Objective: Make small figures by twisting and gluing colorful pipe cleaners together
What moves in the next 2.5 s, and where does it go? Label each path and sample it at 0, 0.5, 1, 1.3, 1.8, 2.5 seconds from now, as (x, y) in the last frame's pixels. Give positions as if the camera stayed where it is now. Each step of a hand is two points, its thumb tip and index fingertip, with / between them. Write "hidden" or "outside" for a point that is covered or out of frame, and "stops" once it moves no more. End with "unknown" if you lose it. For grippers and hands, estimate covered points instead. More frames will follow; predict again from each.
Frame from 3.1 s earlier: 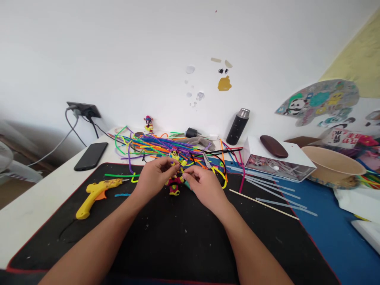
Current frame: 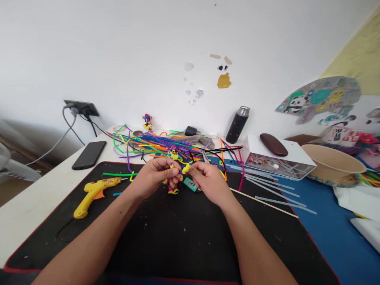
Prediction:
short yellow pipe cleaner: (185, 169) (183, 166) (183, 166) (181, 167) (182, 167) (188, 181)
left hand: (182, 170)/(179, 171) (181, 165)/(178, 167) (184, 170)/(181, 168) (180, 168)/(182, 165) (177, 167)/(180, 167) (186, 183)/(184, 188)
right hand: (186, 167)/(187, 177) (186, 173)/(186, 174) (184, 175)/(184, 178) (184, 176)/(182, 178) (187, 172)/(185, 174) (188, 171)/(188, 176)

